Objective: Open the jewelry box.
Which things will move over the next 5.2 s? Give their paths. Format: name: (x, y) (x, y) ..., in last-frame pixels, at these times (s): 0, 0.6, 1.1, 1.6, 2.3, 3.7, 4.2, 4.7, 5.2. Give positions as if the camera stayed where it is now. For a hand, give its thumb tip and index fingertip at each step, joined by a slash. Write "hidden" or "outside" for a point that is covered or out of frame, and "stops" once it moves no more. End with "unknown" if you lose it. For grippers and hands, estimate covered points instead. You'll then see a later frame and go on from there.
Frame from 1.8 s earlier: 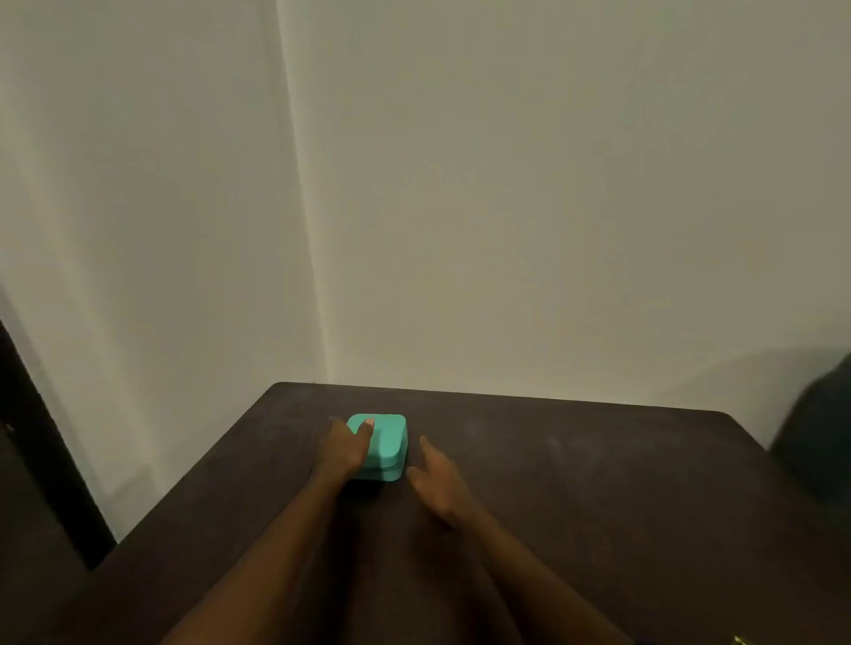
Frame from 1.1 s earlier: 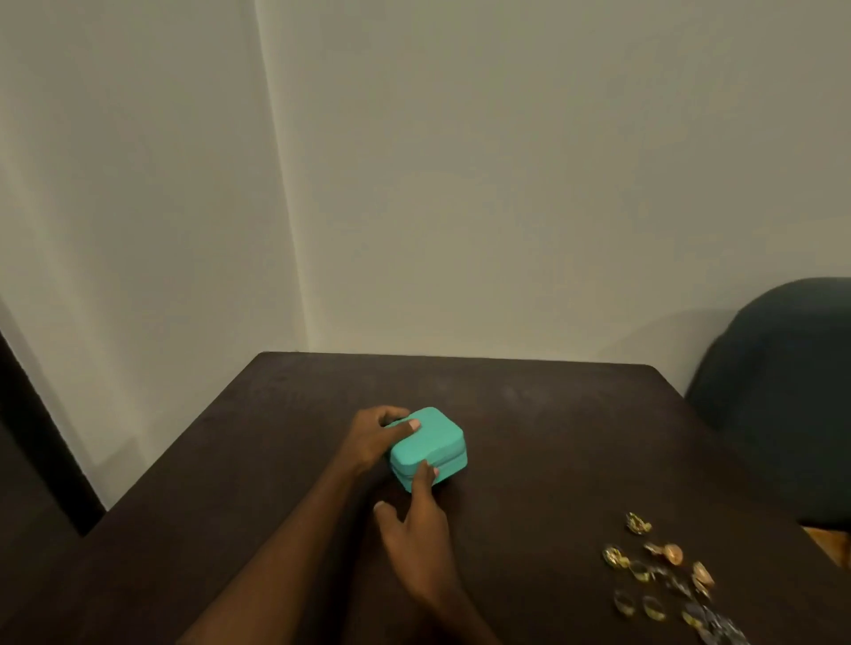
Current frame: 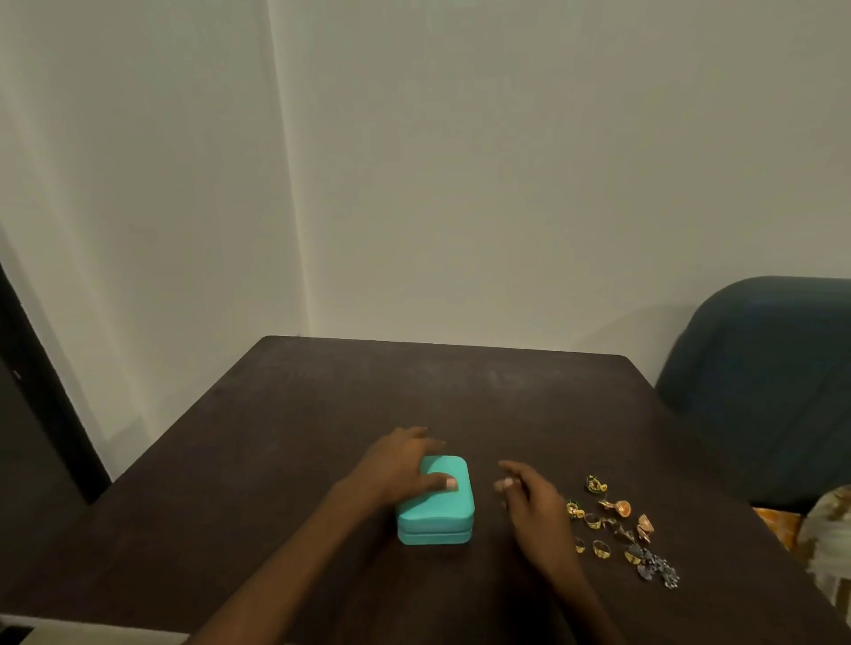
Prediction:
turquoise jewelry box: (436, 500) (440, 505) (439, 504) (439, 503) (444, 503) (430, 498) (435, 498) (433, 477) (428, 475)
left hand: (455, 479)/(445, 437) (461, 501)/(445, 458) (462, 503)/(445, 459) (462, 503)/(447, 453) (463, 502)/(449, 452) (398, 465)/(406, 452) (413, 482)/(418, 450) (405, 404)/(423, 425) (400, 421)/(413, 431)
right hand: (507, 483)/(498, 461) (465, 459)/(448, 460) (462, 456)/(445, 464) (478, 465)/(476, 474) (394, 529)/(396, 531) (425, 530)/(426, 466) (436, 516)/(465, 433) (438, 518)/(447, 474) (434, 432)/(450, 435)

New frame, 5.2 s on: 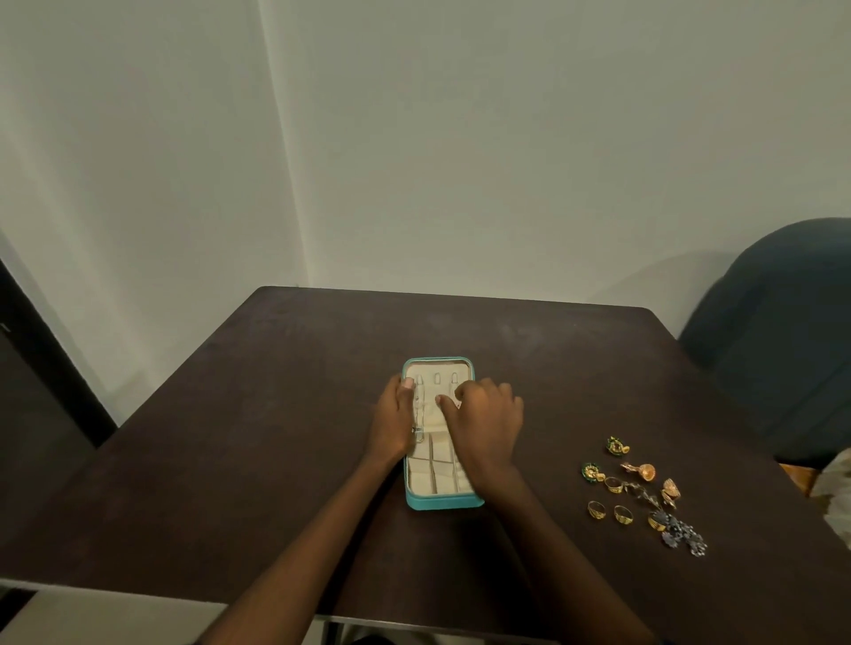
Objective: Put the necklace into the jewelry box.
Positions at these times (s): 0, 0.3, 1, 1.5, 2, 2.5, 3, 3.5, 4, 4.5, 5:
turquoise jewelry box: (437, 436) (437, 438) (434, 440) (406, 437) stops
silver necklace with pendant: (457, 397) (457, 394) (460, 387) (490, 384) (535, 347) (537, 397) (546, 386) (537, 378) (524, 392) (512, 382) (502, 468)
left hand: (407, 379)/(421, 390) (409, 379)/(421, 391) (404, 379)/(417, 386) (375, 379)/(385, 380) (529, 386)/(558, 386) (553, 382)/(556, 364) (533, 443)/(555, 451) (504, 486)/(512, 452) (497, 522)/(510, 473) (484, 491)/(485, 480) (377, 482)/(378, 471)
right hand: (444, 391)/(461, 394) (455, 416)/(462, 420) (470, 329)/(469, 346) (506, 275)/(506, 287) (540, 276)/(539, 288) (531, 311)/(531, 340) (554, 276)/(557, 301) (557, 258)/(552, 276) (540, 268)/(534, 287) (537, 259)/(536, 280) (603, 436)/(609, 450)

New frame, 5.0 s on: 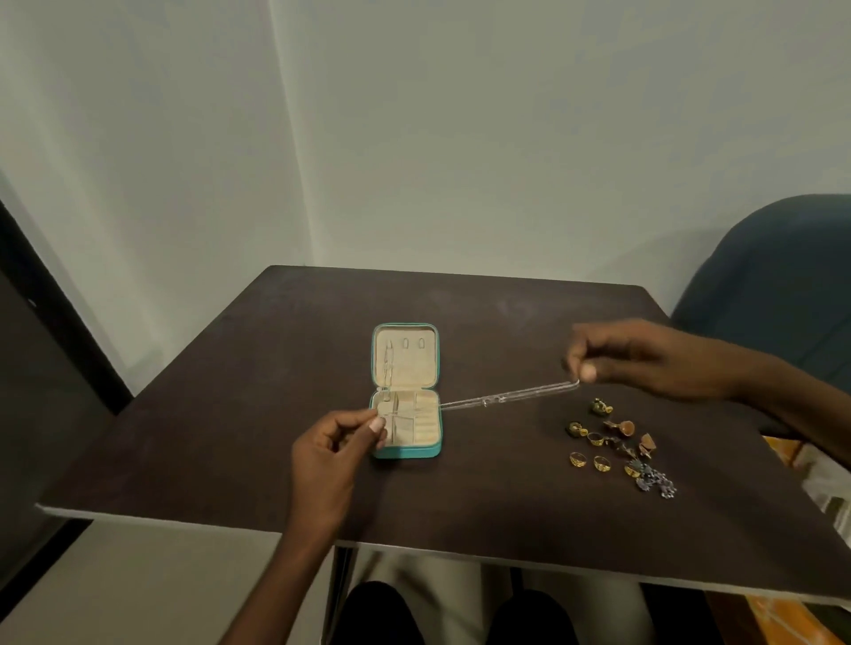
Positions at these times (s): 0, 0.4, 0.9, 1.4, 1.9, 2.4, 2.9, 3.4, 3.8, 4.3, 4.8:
silver necklace with pendant: (484, 400) (491, 430) (484, 426) stops
plain silver chain necklace: (387, 366) (387, 366) (387, 366) (387, 366) (387, 366) (387, 366) (382, 359) (383, 310) (390, 315) (453, 365) (487, 366)
left hand: (378, 422)/(379, 411) (446, 492)/(457, 485) (470, 498)/(477, 496) (475, 537)/(480, 513) (406, 416)/(401, 403) (395, 435)/(391, 414) (392, 426)/(391, 417) (392, 426)/(387, 408) (379, 371)/(375, 347) (450, 375)/(456, 365) (463, 401)/(471, 394)
right hand: (572, 373)/(578, 385) (550, 375)/(534, 374) (508, 370)/(500, 372) (502, 374)/(496, 375) (422, 327)/(424, 330) (382, 373)/(401, 377) (393, 358)/(400, 369) (387, 285)/(387, 294) (401, 285)/(394, 297) (450, 319)/(445, 327) (498, 316)/(495, 314)

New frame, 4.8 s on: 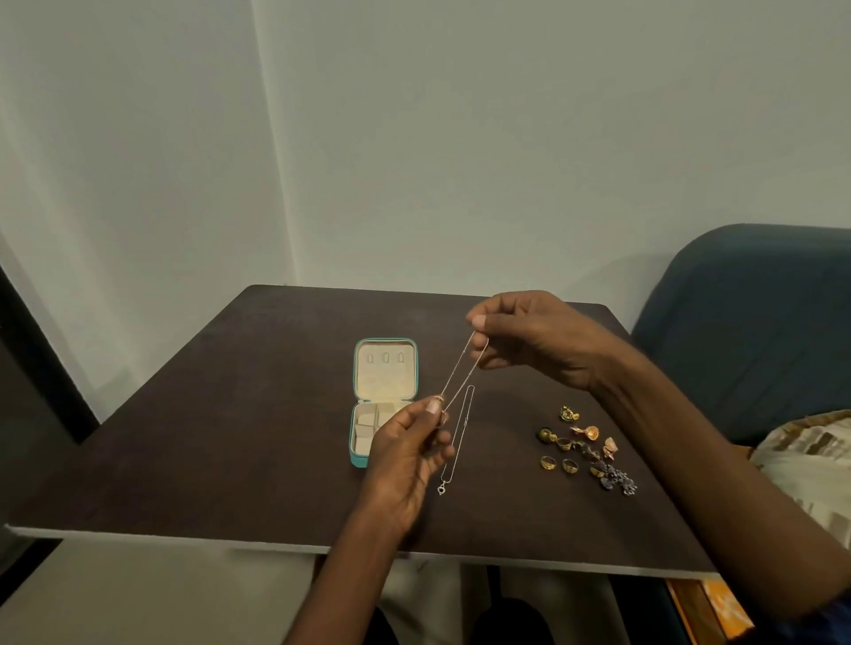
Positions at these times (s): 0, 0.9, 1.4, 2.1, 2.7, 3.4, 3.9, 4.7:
plain silver chain necklace: (461, 371) (500, 409) (501, 425) (495, 429) (492, 432) (489, 444) stops
left hand: (440, 406)/(447, 399) (478, 449)/(483, 442) (490, 480)/(492, 471) (487, 480)/(502, 471) (495, 508)/(504, 510) (426, 477)/(432, 465) (449, 478)/(447, 463) (454, 508)/(453, 496)
right hand: (471, 327)/(467, 325) (506, 331)/(494, 326) (509, 364)/(499, 360) (496, 391)/(494, 392) (493, 389)/(499, 393) (498, 410)/(499, 412) (481, 401)/(487, 407) (474, 385)/(484, 391)

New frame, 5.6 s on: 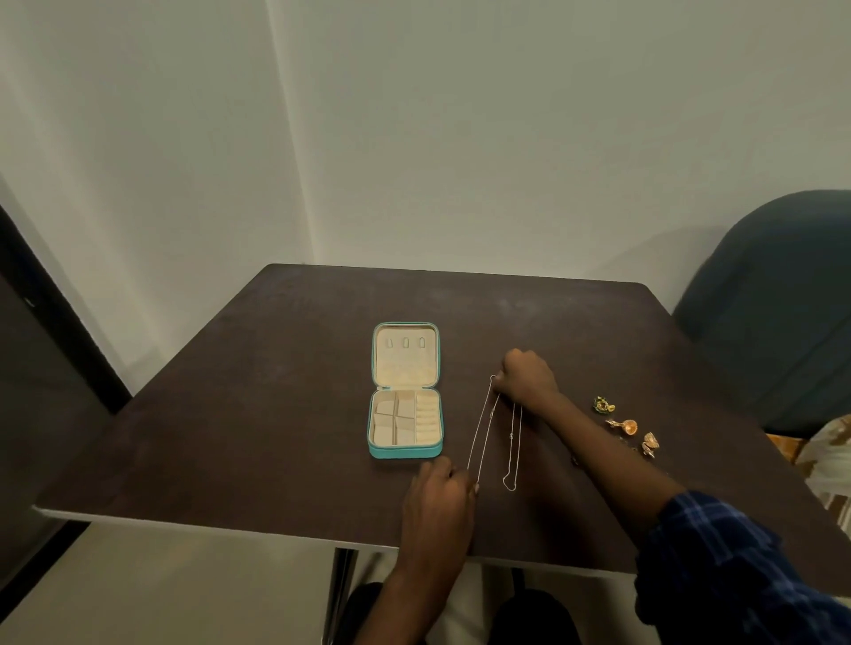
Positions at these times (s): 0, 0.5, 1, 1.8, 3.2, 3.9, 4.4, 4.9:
silver necklace with pendant: (483, 431) (486, 411) (487, 387) (470, 322) (445, 325) (483, 350) (478, 346) (467, 358)
left hand: (479, 510)/(478, 500) (484, 478)/(476, 476) (485, 464)/(483, 461) (479, 346)/(477, 341) (429, 215)/(448, 221) (486, 261)/(511, 284) (500, 290)/(509, 300) (493, 279)/(503, 291)
right hand: (498, 378)/(511, 381) (499, 347)/(495, 357) (476, 324)/(479, 334) (476, 309)/(461, 286) (468, 416)/(460, 409) (489, 292)/(479, 279) (502, 270)/(490, 260) (491, 343)/(455, 337)

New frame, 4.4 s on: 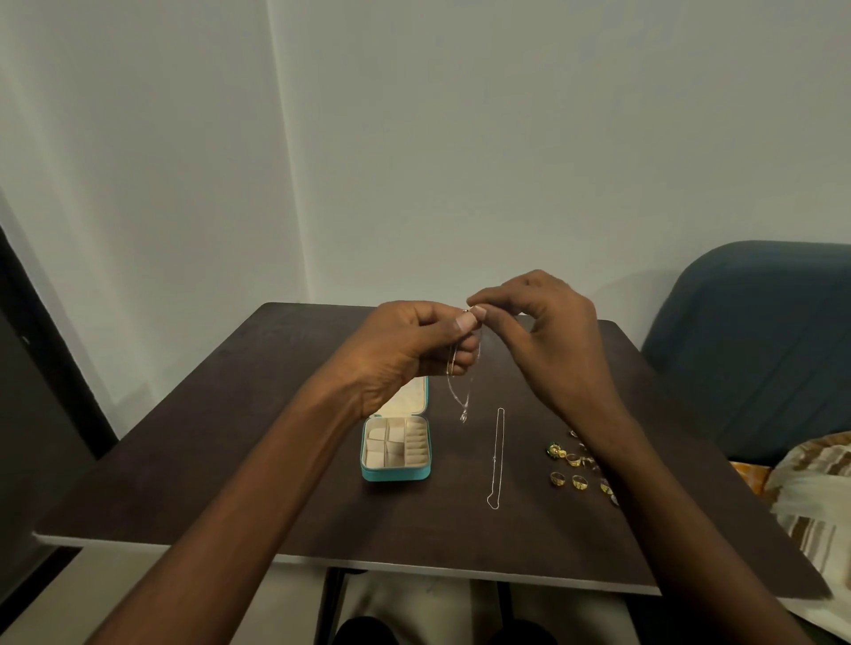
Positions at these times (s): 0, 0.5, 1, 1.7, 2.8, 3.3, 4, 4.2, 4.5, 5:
silver necklace with pendant: (461, 370) (452, 380) (456, 373) (444, 375) (424, 353) (402, 353) (378, 379) (379, 383) stops
left hand: (476, 319)/(484, 327) (471, 311)/(479, 321) (475, 296)/(467, 330) (465, 312)/(466, 330) (393, 292)/(429, 311) (361, 336)/(373, 334) (364, 364)/(377, 371) (368, 363)/(383, 374) (377, 372)/(383, 373) (379, 374)/(378, 368)
right hand: (477, 304)/(469, 296) (470, 362)/(441, 359) (453, 386)/(455, 390) (440, 404)/(437, 401) (427, 312)/(426, 319) (400, 317)/(405, 325) (380, 349)/(382, 355) (382, 354)/(383, 359) (387, 354)/(387, 359) (387, 350)/(391, 358)

